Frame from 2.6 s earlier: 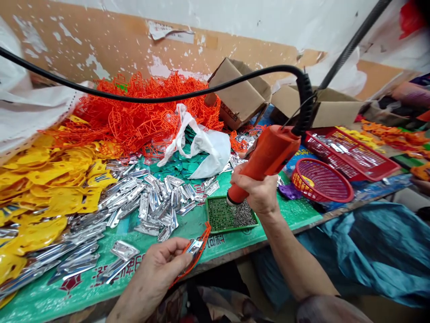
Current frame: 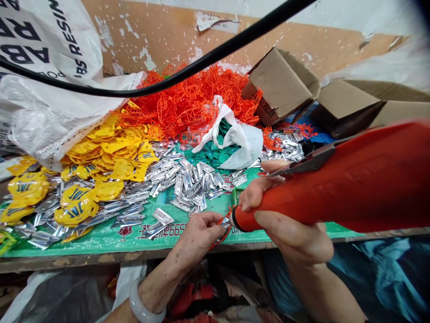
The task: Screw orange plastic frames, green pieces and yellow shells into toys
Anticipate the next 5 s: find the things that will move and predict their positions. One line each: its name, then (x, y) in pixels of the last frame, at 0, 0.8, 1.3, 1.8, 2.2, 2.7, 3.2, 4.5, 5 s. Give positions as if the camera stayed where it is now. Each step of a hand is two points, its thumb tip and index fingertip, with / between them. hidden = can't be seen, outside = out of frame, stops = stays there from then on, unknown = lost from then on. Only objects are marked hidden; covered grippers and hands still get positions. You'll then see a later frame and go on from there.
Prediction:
red electric screwdriver: hidden hidden (351, 157) (332, 157) (329, 158) (415, 149) hidden hidden hidden
left hand: (233, 226)/(231, 230) (228, 227)/(228, 226) (223, 223)/(213, 226) (225, 223)/(214, 224) (225, 223)/(216, 222) (223, 222)/(216, 225) (224, 221)/(217, 224) (226, 223)/(222, 224) unknown
right hand: (254, 210)/(265, 168) (276, 193)/(287, 167) (285, 168)/(290, 170) (276, 172)/(284, 172) (274, 171)/(281, 172) (305, 174)/(316, 167) (263, 222)/(274, 182) (247, 222)/(258, 177) unknown

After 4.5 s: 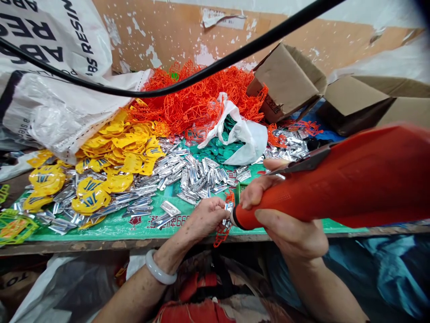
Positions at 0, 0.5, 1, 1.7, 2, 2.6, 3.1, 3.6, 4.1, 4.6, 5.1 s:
red electric screwdriver: hidden hidden hidden (402, 144) (386, 148) (364, 133) (392, 86) stops
orange toy frame with green piece: (224, 221) (224, 221) (224, 220) (219, 216) (212, 218) (201, 228) (189, 257) (162, 278) (166, 250) (207, 235) (201, 241)
yellow toy shell: hidden hidden hidden hidden hidden hidden hidden hidden (148, 159) (217, 196) (209, 224)

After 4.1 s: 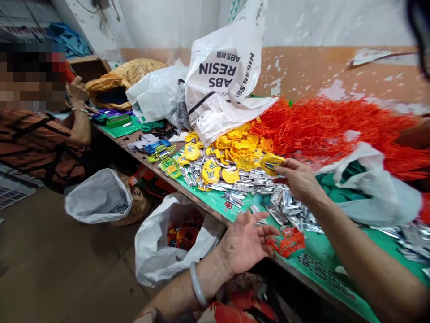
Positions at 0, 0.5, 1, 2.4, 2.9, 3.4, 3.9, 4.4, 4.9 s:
orange toy frame with green piece: (287, 241) (320, 259) (331, 260) (330, 265) (304, 251) (298, 250) (298, 245) (311, 246) (324, 253)
yellow toy shell: (272, 162) (345, 230) (352, 250) (376, 276) (382, 290) (365, 284) (364, 282) (369, 286) (361, 282)
left hand: (251, 213)/(268, 215) (308, 277)/(321, 246) (341, 250)/(335, 233) (331, 274)/(360, 265) (332, 282)/(376, 277) (325, 282)/(358, 273) (332, 283)/(354, 272) (355, 298)/(365, 277) (337, 292)/(384, 290)
right hand: (273, 167)/(274, 168) (358, 240)/(358, 222) (374, 282)/(368, 235) (411, 318)/(359, 248) outside/(374, 261) outside/(356, 257) (365, 318)/(356, 257) (357, 317)/(360, 258) (333, 296)/(354, 260)

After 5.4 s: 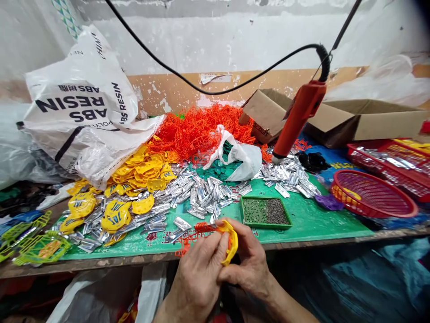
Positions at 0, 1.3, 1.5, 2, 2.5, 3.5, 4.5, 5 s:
orange toy frame with green piece: (197, 235) (216, 286) (214, 285) (210, 283) (212, 287) (186, 264) (194, 253) (201, 240)
yellow toy shell: (229, 240) (220, 243) (220, 245) (218, 243) (218, 244) (180, 227) (185, 220) (194, 213)
left hand: (220, 260)/(231, 236) (218, 247)/(225, 249) (208, 233)/(221, 251) (216, 242)/(220, 251) (219, 245)/(223, 248) (181, 230)/(187, 225) (185, 223)/(190, 217) (197, 218)/(200, 213)
right hand: (216, 276)/(226, 222) (223, 244)/(213, 234) (223, 243)/(213, 237) (219, 245)/(219, 251) (219, 245)/(219, 250) (225, 217)/(221, 214) (221, 209)/(219, 209) (257, 191)/(253, 189)

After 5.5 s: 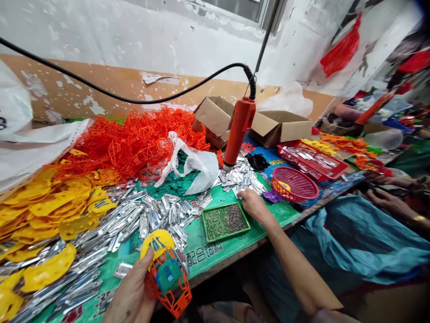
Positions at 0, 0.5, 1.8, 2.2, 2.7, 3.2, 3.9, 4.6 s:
orange toy frame with green piece: (169, 281) (170, 289) (161, 291) (176, 275) (181, 256) (185, 251) (190, 251) (187, 257)
yellow toy shell: (157, 243) (158, 249) (162, 245) (181, 234) (190, 229) (199, 229) stops
silver side piece: hidden hidden (174, 266) (189, 255) (192, 259) (189, 258) hidden hidden
left hand: (160, 248)/(165, 241) (157, 254)/(167, 249) (156, 248)/(168, 250) (180, 249)/(187, 240) (184, 255)/(189, 246) (180, 260)/(189, 252) (185, 281)/(199, 263) (185, 293)/(199, 277)
right hand: (243, 199)/(240, 197) (241, 197)/(236, 200) (174, 258)/(173, 250) (189, 246)/(189, 243) (197, 249)/(196, 245) (193, 253)/(191, 252) (198, 275)/(198, 273) (198, 286)/(199, 282)

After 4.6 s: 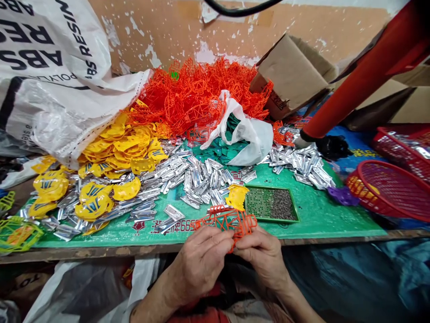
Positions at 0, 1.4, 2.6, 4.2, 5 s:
orange toy frame with green piece: (226, 223) (222, 223) (218, 226) (212, 224) (205, 236)
silver side piece: hidden hidden hidden (216, 239) (205, 225)
left hand: (222, 252)/(239, 246) (207, 241)/(210, 238) (207, 240)/(215, 240) (212, 240)/(222, 244) (213, 226)/(213, 227)
right hand: (234, 252)/(238, 251) (238, 239)/(231, 238) (232, 240)/(226, 239) (225, 236)/(221, 240) unknown

